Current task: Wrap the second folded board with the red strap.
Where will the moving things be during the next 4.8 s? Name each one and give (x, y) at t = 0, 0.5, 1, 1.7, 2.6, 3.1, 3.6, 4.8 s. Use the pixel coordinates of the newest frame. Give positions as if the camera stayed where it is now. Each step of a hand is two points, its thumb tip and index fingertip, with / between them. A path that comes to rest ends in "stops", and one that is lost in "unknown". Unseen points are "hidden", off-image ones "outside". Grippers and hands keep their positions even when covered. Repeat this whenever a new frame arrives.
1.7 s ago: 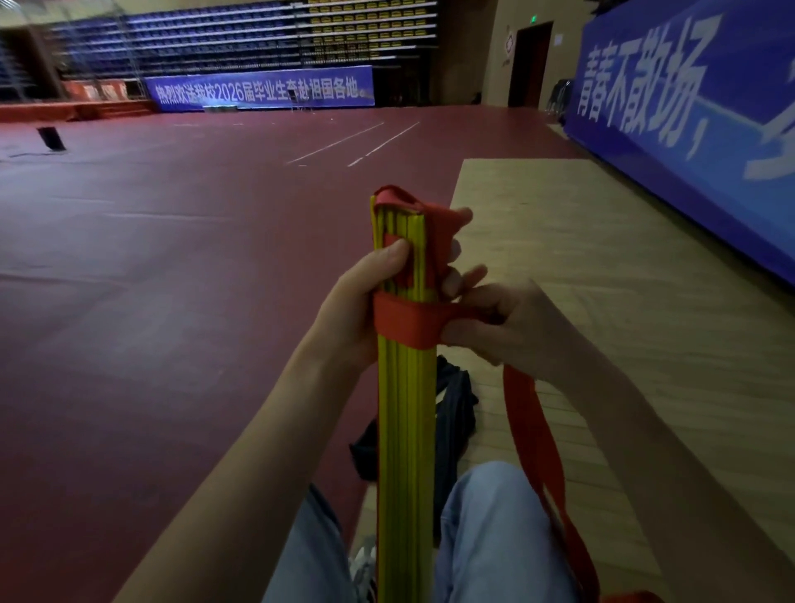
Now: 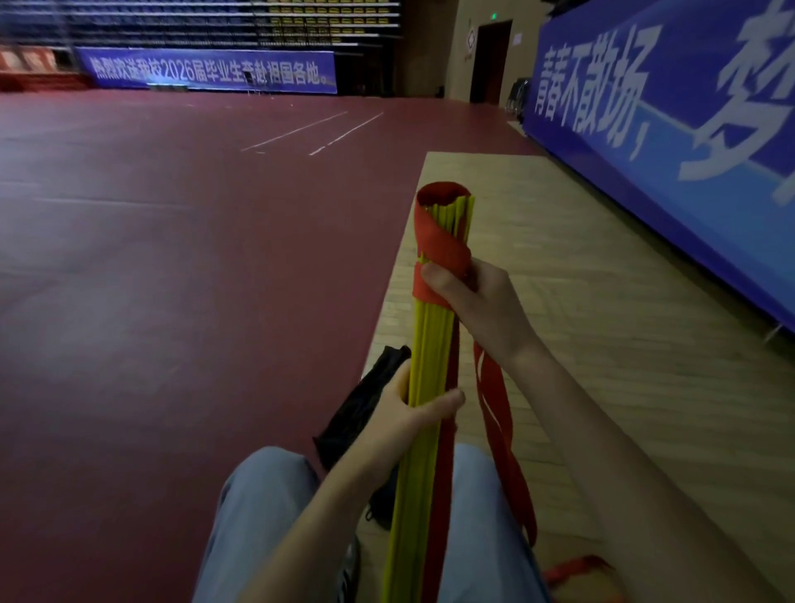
folded yellow slat board bundle: (431, 385) (425, 373) (418, 361) (422, 356) hidden hidden (443, 387) (446, 402)
long red strap: (478, 329) (492, 255) (486, 313) (484, 309) (484, 351) (500, 341) (492, 360) (499, 369)
right hand: (422, 263)/(432, 286) (422, 194)/(427, 206) (413, 238)/(419, 255) (408, 249)/(421, 267) (411, 309)/(410, 282) (454, 298)/(459, 321) (463, 298)/(449, 329) (444, 302)/(454, 332)

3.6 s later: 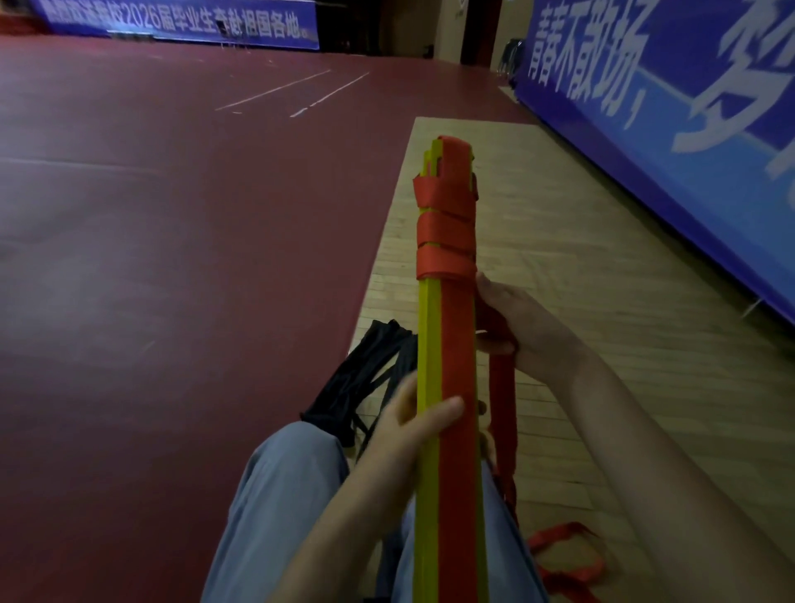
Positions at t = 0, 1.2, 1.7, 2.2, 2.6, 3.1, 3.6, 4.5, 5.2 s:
folded yellow slat board bundle: (447, 373) (445, 386) (468, 389) (451, 399) (423, 360) (409, 326) (405, 353) (391, 378) (420, 327)
long red strap: (499, 342) (503, 350) (524, 352) (491, 367) (479, 359) (486, 332) (478, 338) (468, 368) (498, 384)
left hand: (509, 443)/(463, 359) (480, 397)/(486, 374) (486, 465)/(500, 439) (495, 398)/(481, 372) (447, 364)/(463, 342) (445, 309)/(430, 276) (433, 364)/(424, 334) (414, 315)/(416, 333) (448, 239)/(443, 283)
right hand: (468, 272)/(452, 306) (445, 276)/(454, 309) (490, 281)/(524, 314) (451, 277)/(443, 319) (431, 288)/(430, 310) (406, 255)/(409, 274) (426, 304)/(446, 325) (444, 333)/(436, 373) (496, 404)/(493, 411)

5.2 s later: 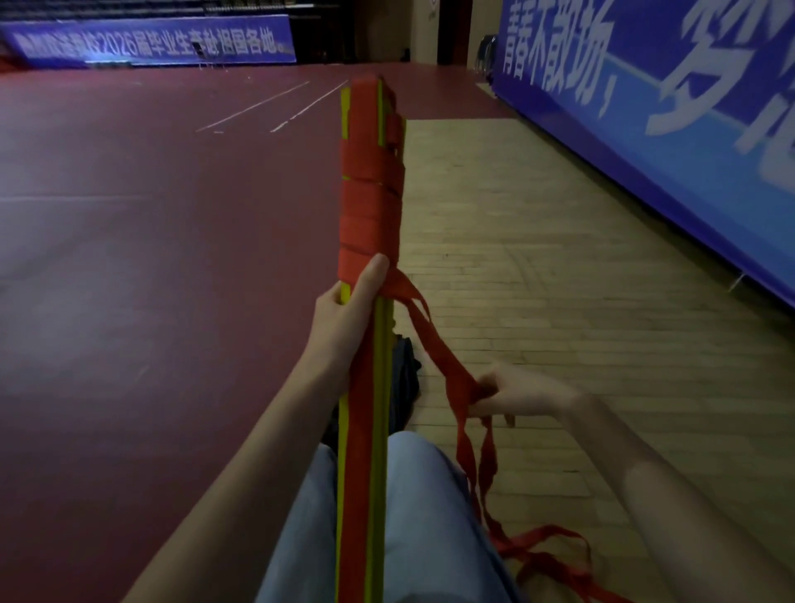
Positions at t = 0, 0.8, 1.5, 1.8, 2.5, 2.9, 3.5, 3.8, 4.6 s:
folded yellow slat board bundle: (366, 336) (370, 305) (351, 306) (340, 311) (293, 323) (313, 340) (327, 332) (359, 322) (382, 381)
long red strap: (460, 383) (428, 345) (463, 327) (484, 321) (523, 348) (506, 257) (441, 370) (402, 308) (436, 372)
left hand: (383, 249)/(389, 290) (384, 212)/(391, 257) (369, 214)/(372, 253) (355, 222)/(359, 260) (292, 226)/(301, 263) (318, 265)/(324, 294) (333, 249)/(344, 282) (368, 251)/(392, 284) (363, 336)/(426, 366)
right hand: (459, 403)/(457, 409) (469, 291)/(457, 276) (458, 325)/(446, 325) (481, 337)/(471, 340) (530, 352)/(515, 346) (518, 256)/(522, 260) (527, 331)/(516, 321) (371, 275)/(361, 272) (391, 330)/(382, 321)

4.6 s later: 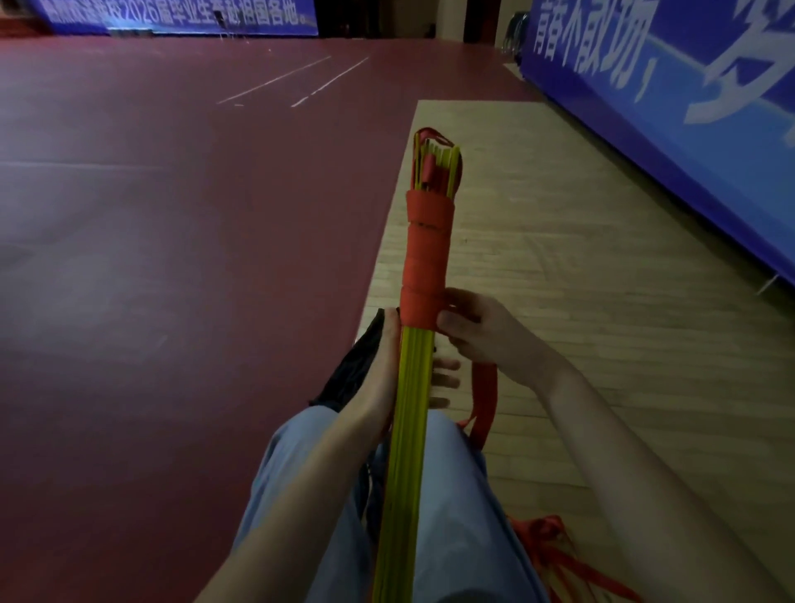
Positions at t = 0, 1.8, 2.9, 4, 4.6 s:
folded yellow slat board bundle: (416, 361) (440, 391) (427, 355) (425, 379) (428, 382)
long red strap: (472, 354) (484, 365) (470, 360) (473, 391) (486, 398)
left hand: (400, 314)/(460, 349) (474, 400)/(467, 395) (453, 414)/(487, 384) (467, 411)/(448, 383) (464, 418)/(436, 373)
right hand: (428, 310)/(419, 300) (433, 279)/(441, 325) (424, 287)/(435, 324) (430, 307)/(430, 331) (418, 334)/(421, 331)

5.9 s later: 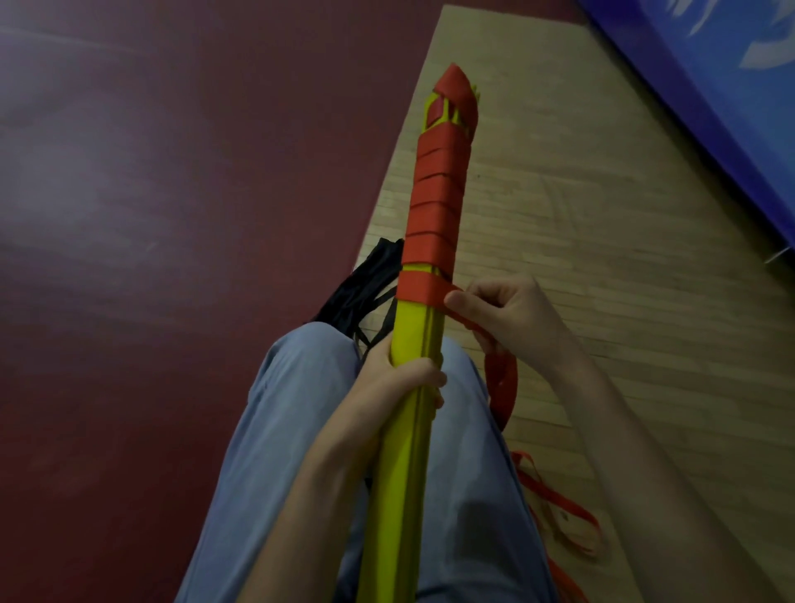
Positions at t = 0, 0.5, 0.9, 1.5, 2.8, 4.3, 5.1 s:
folded yellow slat board bundle: (419, 323) (424, 313) (435, 319) (439, 330) (443, 317) (437, 326) (425, 341)
long red strap: (491, 342) (493, 322) (499, 358) (503, 356) (499, 339) (482, 358) (495, 373)
left hand: (448, 377)/(440, 348) (455, 385)/(446, 351) (465, 391)/(462, 353) (492, 365)/(466, 328) (470, 355)/(459, 325) (450, 402)/(463, 379) (462, 393)/(459, 356)
right hand: (444, 290)/(469, 322) (461, 241)/(475, 295) (459, 305)/(467, 330) (445, 273)/(442, 307) (431, 256)/(435, 261) (456, 304)/(446, 329) (442, 313)/(433, 314)

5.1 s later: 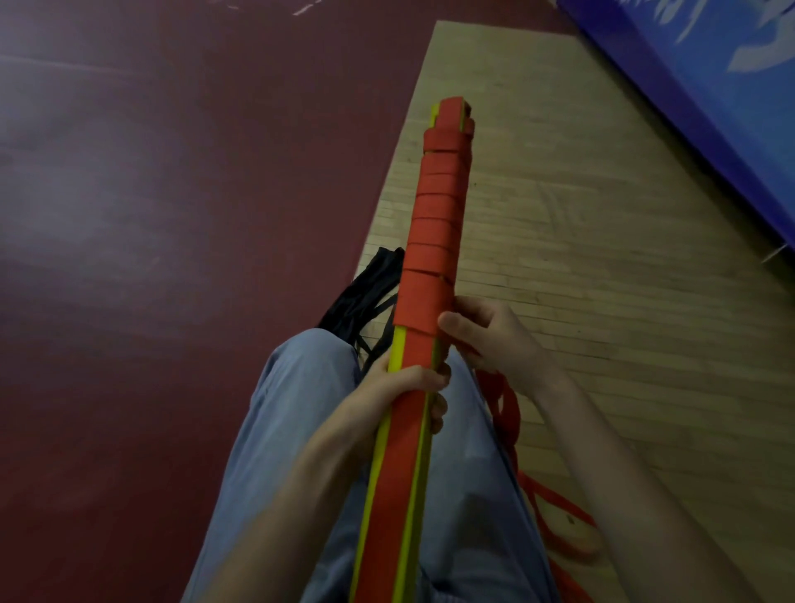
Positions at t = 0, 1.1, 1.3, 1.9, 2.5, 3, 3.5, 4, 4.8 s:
folded yellow slat board bundle: (417, 342) (405, 281) (412, 222) (416, 249) (433, 243) (440, 256) (441, 302) (442, 344) (420, 358)
long red strap: (484, 370) (476, 347) (529, 320) (549, 291) (475, 293) (513, 290) (515, 313) (493, 354) (467, 361)
left hand: (452, 389)/(451, 355) (432, 258)/(434, 276) (445, 195)/(437, 219) (445, 236)/(443, 253) (466, 238)/(461, 254) (470, 249)/(464, 263) unknown
right hand: (431, 314)/(424, 316) (473, 352)/(464, 357) (536, 344)/(534, 363) (609, 302)/(609, 287) (448, 267)/(444, 249) (473, 241)/(500, 271) (467, 290)/(471, 293) (440, 343)/(443, 338) (426, 352)/(419, 338)

